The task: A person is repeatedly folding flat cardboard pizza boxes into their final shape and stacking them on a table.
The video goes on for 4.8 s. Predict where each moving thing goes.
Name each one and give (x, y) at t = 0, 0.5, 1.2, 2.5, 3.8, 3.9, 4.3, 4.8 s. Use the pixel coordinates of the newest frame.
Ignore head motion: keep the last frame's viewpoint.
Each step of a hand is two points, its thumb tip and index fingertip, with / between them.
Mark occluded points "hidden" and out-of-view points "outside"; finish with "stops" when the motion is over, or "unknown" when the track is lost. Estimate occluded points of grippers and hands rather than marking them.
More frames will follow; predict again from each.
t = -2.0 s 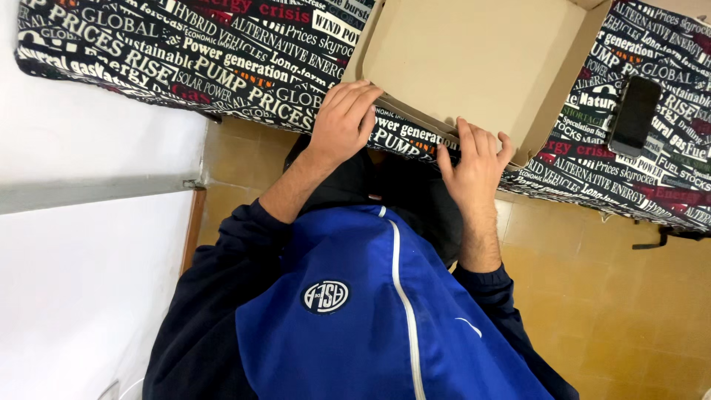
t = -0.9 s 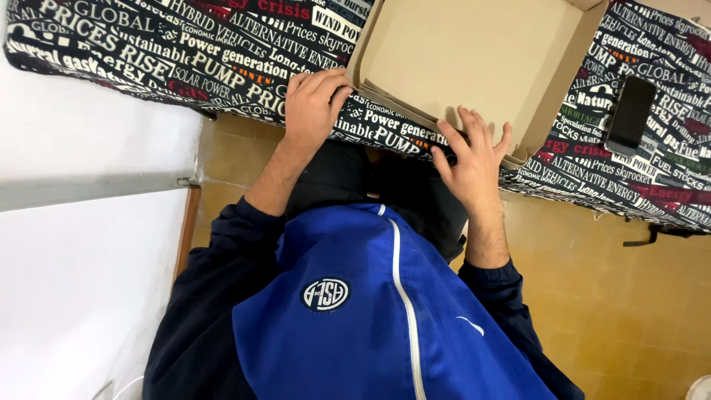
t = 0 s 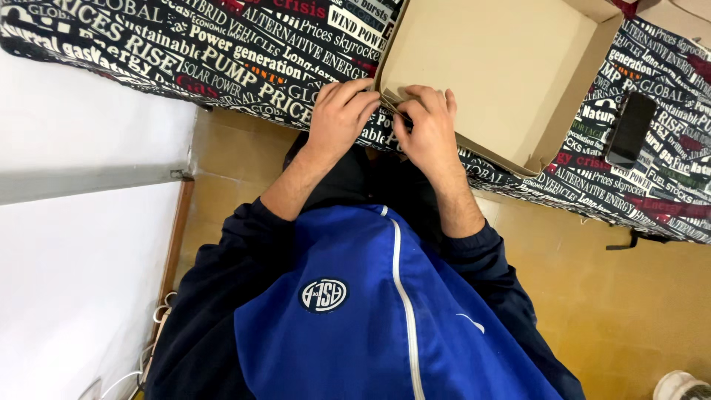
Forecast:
folded cardboard pizza box: (497, 69) (502, 67) (487, 61) (512, 64) (513, 69) stops
left hand: (381, 99)/(380, 92) (389, 102)/(389, 100) (364, 93)/(369, 81) (412, 106)/(415, 98) (422, 106)/(408, 100) (423, 104)/(413, 96) (393, 92)/(406, 88) (408, 106)/(406, 101)
right hand: (397, 116)/(402, 112) (404, 110)/(407, 110) (380, 114)/(376, 106) (479, 160)/(489, 143) (422, 140)/(425, 124) (420, 140)/(425, 127) (430, 130)/(432, 126) (429, 120)/(429, 119)

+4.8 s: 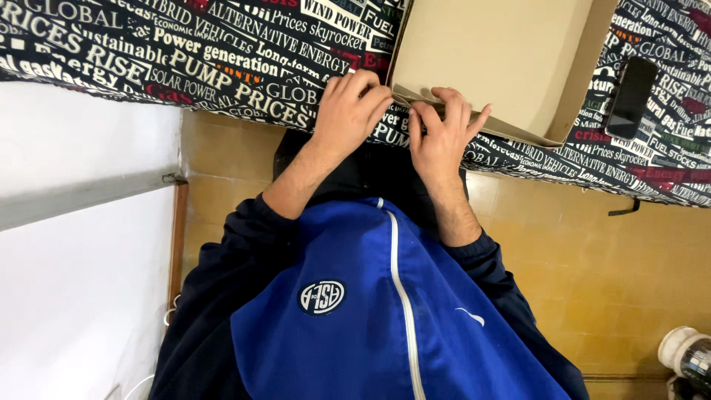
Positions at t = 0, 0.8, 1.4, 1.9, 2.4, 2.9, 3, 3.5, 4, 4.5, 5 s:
folded cardboard pizza box: (498, 50) (499, 44) (502, 26) (513, 26) (594, 46) (526, 53) (528, 43) (514, 38) (521, 38) outside outside
left hand: (389, 97)/(386, 93) (396, 96)/(391, 87) (399, 101)/(399, 82) (399, 103)/(394, 93) (439, 146)/(428, 88) (422, 125)/(414, 72) (426, 102)/(420, 49) (418, 95)/(412, 57) (443, 102)/(431, 67) (381, 74)/(365, 39) (362, 78)/(360, 63)
right hand: (414, 110)/(413, 109) (405, 95)/(402, 83) (429, 90)/(425, 79) (494, 41)/(489, 25) (704, 148)/outside (578, 175)/(605, 171) (570, 163)/(594, 154) (547, 136)/(562, 120) (530, 134)/(568, 124) (656, 46)/(695, 39) outside

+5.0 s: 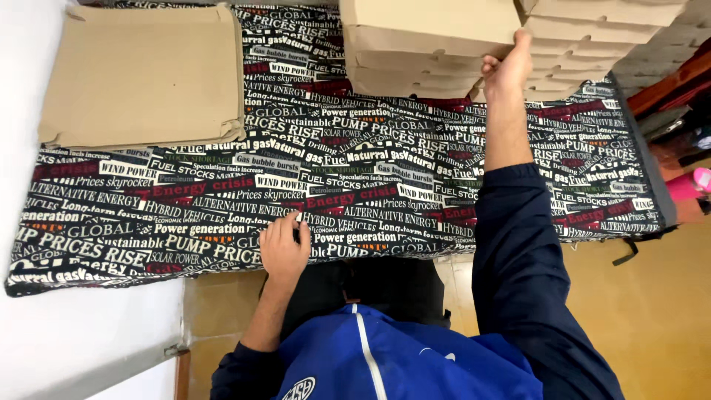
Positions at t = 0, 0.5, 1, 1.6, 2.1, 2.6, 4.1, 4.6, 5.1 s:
folded cardboard pizza box: (433, 20) outside outside hidden hidden hidden hidden hidden hidden
cardboard pizza box blank: (147, 76) (147, 76) (147, 76) (147, 76) (137, 102) (150, 112) (359, 198) stops
left hand: (302, 222)/(299, 214) (301, 221)/(298, 213) (300, 222)/(299, 218) (214, 153)/(201, 141) (207, 130)/(200, 126) (216, 140)/(225, 133) (305, 267)/(306, 260) (302, 253)/(301, 249) (302, 255)/(300, 250)
right hand: (518, 32)/(506, 40) (403, 38)/(425, 0) (414, 6)/outside (394, 181)/(405, 158) (411, 194)/(424, 181) (412, 196)/(421, 185) (447, 245)/(450, 239) (384, 248)/(389, 226) (330, 256)/(331, 252)

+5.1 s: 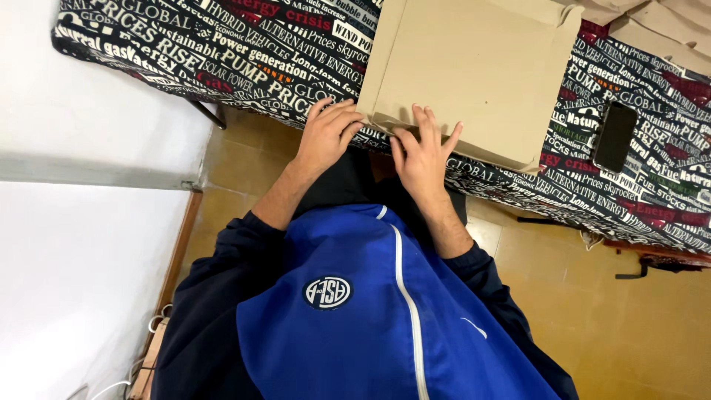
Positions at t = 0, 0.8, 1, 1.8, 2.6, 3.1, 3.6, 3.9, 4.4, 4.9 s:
cardboard pizza box blank: (469, 72) (472, 76) (475, 78) (443, 64) (491, 72) (504, 75) (499, 72) (502, 71) (505, 70) (448, 57)
left hand: (363, 124)/(362, 118) (378, 124)/(381, 119) (377, 121)/(377, 114) (380, 131)/(385, 122) (373, 119)/(381, 107) (408, 122)/(406, 120) (394, 119)/(391, 119) (400, 119)/(397, 119) (393, 112)/(400, 101) (379, 130)/(385, 122)
right hand: (392, 136)/(396, 131) (398, 134)/(402, 131) (398, 133)/(409, 124) (461, 151)/(460, 146) (477, 151)/(477, 145) (448, 135)/(445, 132) (417, 132)/(423, 131) (418, 129)/(420, 129) (410, 135)/(412, 131) (457, 164)/(456, 163)

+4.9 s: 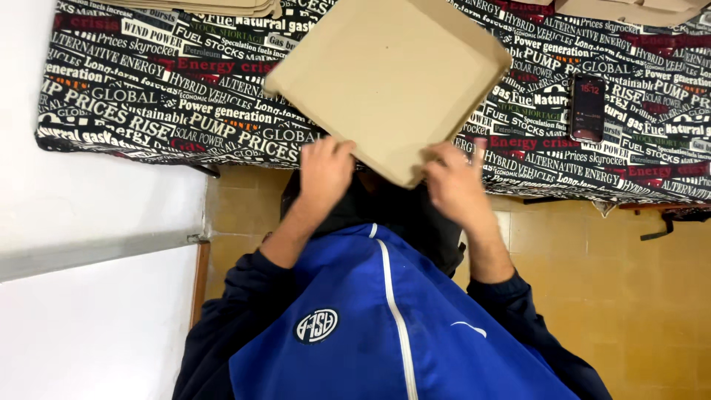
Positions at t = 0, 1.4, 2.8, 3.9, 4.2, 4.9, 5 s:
cardboard pizza box blank: (389, 80) (424, 78) stops
left hand: (348, 156)/(352, 147) (349, 158)/(337, 134) (356, 158)/(349, 134) (365, 161)/(357, 133) (366, 157)/(357, 129) (349, 163)/(343, 135) (332, 162)/(333, 138)
right hand: (428, 172)/(427, 172) (392, 141)/(399, 128) (375, 151)/(380, 138) (372, 153)/(375, 147) (371, 150)/(376, 138) (370, 139)/(369, 133) (371, 138)/(370, 133)

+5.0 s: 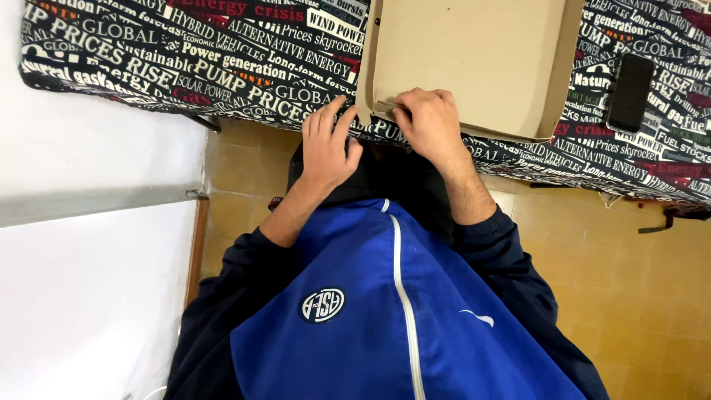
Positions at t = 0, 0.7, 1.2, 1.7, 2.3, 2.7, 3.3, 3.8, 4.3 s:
cardboard pizza box blank: (469, 50) (467, 55) (468, 58) (472, 59) (478, 54) (481, 52) (478, 53) (477, 52) (425, 52)
left hand: (353, 132)/(357, 106) (360, 111)/(361, 106) (373, 112)/(374, 103) (360, 112)/(372, 115) (380, 108)/(385, 103) (386, 110)/(390, 104) (381, 103)/(382, 92) (353, 94)/(361, 80) (330, 85)/(337, 75)
right hand: (396, 109)/(396, 103) (393, 121)/(392, 104) (394, 116)/(399, 115) (397, 110)/(399, 112) (401, 113)/(402, 108) (400, 111)/(402, 107) (397, 112)/(396, 102) (395, 118)/(398, 110) (396, 165)/(395, 163)

